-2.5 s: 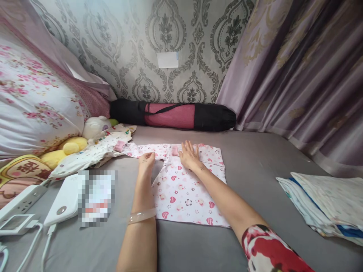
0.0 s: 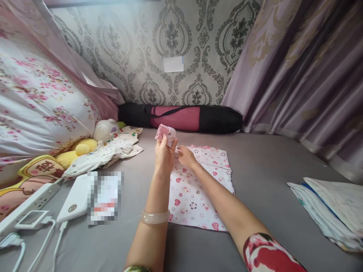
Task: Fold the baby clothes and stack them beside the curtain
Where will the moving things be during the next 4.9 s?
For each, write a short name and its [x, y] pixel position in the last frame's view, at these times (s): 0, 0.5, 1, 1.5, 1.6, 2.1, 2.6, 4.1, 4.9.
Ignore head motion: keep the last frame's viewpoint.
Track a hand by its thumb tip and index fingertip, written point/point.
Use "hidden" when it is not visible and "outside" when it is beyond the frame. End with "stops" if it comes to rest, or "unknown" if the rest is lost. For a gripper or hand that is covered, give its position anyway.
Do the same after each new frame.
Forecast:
left hand: [165, 133]/[165, 129] [207, 151]/[203, 145] [178, 158]/[180, 152] unknown
right hand: [178, 151]/[174, 149] [216, 148]/[201, 154] [216, 152]/[215, 149] [222, 157]/[223, 152] [223, 157]/[224, 151] [225, 158]/[219, 157] [226, 160]/[222, 157] [207, 159]/[207, 152] [217, 157]/[221, 152]

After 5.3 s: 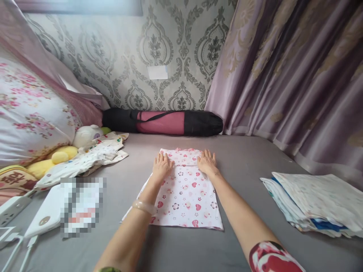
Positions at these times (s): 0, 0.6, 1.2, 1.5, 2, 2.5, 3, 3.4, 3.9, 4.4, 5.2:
white baby shirt with pink heart print: [181, 187] [181, 187] [181, 187] [181, 187] [181, 188] [181, 188] [182, 188] [182, 187] [181, 186] [179, 187] [181, 171]
left hand: [172, 160]/[166, 153] [172, 165]/[168, 158] [169, 166]/[169, 161] [166, 165]/[168, 161] [151, 160]/[152, 155] [145, 159]/[148, 154] [151, 164]/[153, 163] [156, 168]/[156, 168] [154, 166]/[153, 167] [150, 203]/[145, 183] [154, 173]/[154, 163]
right hand: [198, 157]/[201, 151] [189, 156]/[191, 150] [180, 155]/[184, 150] [171, 156]/[174, 150] [164, 155]/[168, 149] [160, 156]/[163, 149] [158, 154]/[160, 149] [200, 167]/[197, 163] [215, 213]/[211, 203] [222, 230]/[212, 220] [215, 173]/[212, 172]

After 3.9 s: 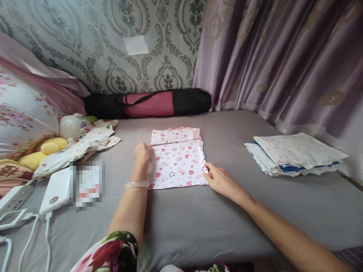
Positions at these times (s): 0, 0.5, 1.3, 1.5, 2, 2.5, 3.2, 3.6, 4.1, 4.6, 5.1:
white baby shirt with pink heart print: [176, 159] [174, 159] [175, 147] [175, 144] [175, 140] stops
left hand: [149, 146]/[148, 147] [149, 174]/[143, 160] [149, 150]/[148, 142] [150, 136]/[150, 138] [150, 129]/[152, 132] [151, 128]/[152, 134] [151, 146]/[147, 152] [152, 147]/[149, 147] [145, 143]/[146, 140] [171, 137]/[173, 132] [171, 136]/[169, 132]
right hand: [206, 174]/[203, 168] [212, 185]/[204, 180] [205, 144]/[203, 144] [203, 137]/[202, 136] [199, 129]/[199, 129] [198, 128]/[200, 129] [205, 150]/[202, 148] [202, 147]/[201, 149] [205, 139]/[202, 139] [174, 140]/[172, 133] [178, 137]/[178, 131]

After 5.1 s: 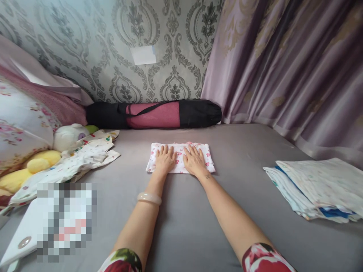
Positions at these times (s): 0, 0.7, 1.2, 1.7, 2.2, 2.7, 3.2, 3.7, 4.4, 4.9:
left hand: [175, 153]/[173, 148] [164, 152]/[160, 147] [168, 152]/[164, 146] [169, 152]/[165, 145] [172, 154]/[168, 147] [179, 155]/[174, 148] [181, 155]/[178, 149] [177, 153]/[177, 149] [161, 147]/[164, 143] [148, 143]/[151, 141]
right hand: [184, 155]/[184, 148] [199, 152]/[203, 145] [195, 152]/[199, 145] [194, 151]/[197, 144] [192, 153]/[194, 146] [186, 155]/[188, 147] [184, 154]/[185, 147] [182, 153]/[182, 146] [171, 152]/[174, 145] [166, 151]/[170, 145]

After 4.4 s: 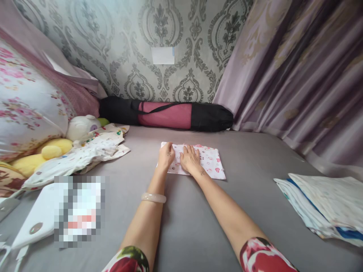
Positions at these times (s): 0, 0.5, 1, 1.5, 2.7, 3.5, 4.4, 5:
left hand: [171, 147]/[174, 144] [160, 141]/[162, 140] [157, 141]/[159, 139] [152, 141]/[155, 139] [164, 143]/[166, 141] [175, 148]/[179, 147] [176, 151]/[180, 151] [183, 154]/[184, 149]
right hand: [181, 153]/[184, 146] [176, 152]/[180, 146] [170, 153]/[174, 145] [162, 151]/[163, 144] [166, 153]/[166, 145] [187, 151]/[190, 144] [199, 155]/[202, 148] [207, 155]/[210, 149]

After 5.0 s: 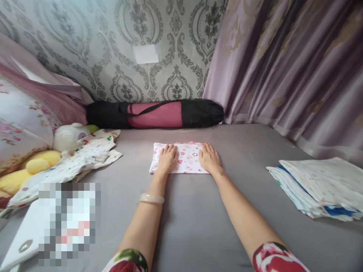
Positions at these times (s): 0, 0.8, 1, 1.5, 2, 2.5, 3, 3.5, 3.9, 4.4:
white baby shirt with pink heart print: [184, 158] [184, 158] [184, 158] [185, 157] [188, 144] [197, 183] [196, 187] [193, 186] stops
left hand: [176, 153]/[177, 148] [169, 150]/[170, 146] [169, 150]/[169, 147] [168, 151]/[168, 147] [163, 135]/[161, 131] [160, 193]/[170, 190] [165, 201]/[170, 196] [195, 178]/[193, 168] [190, 177]/[185, 167] [179, 177]/[172, 167]
right hand: [201, 151]/[203, 144] [204, 148]/[204, 146] [204, 148]/[204, 146] [204, 148]/[203, 143] [219, 139]/[219, 133] [241, 191]/[228, 191] [233, 194]/[220, 193] [197, 182]/[193, 169] [201, 178]/[200, 166] [212, 176]/[217, 166]

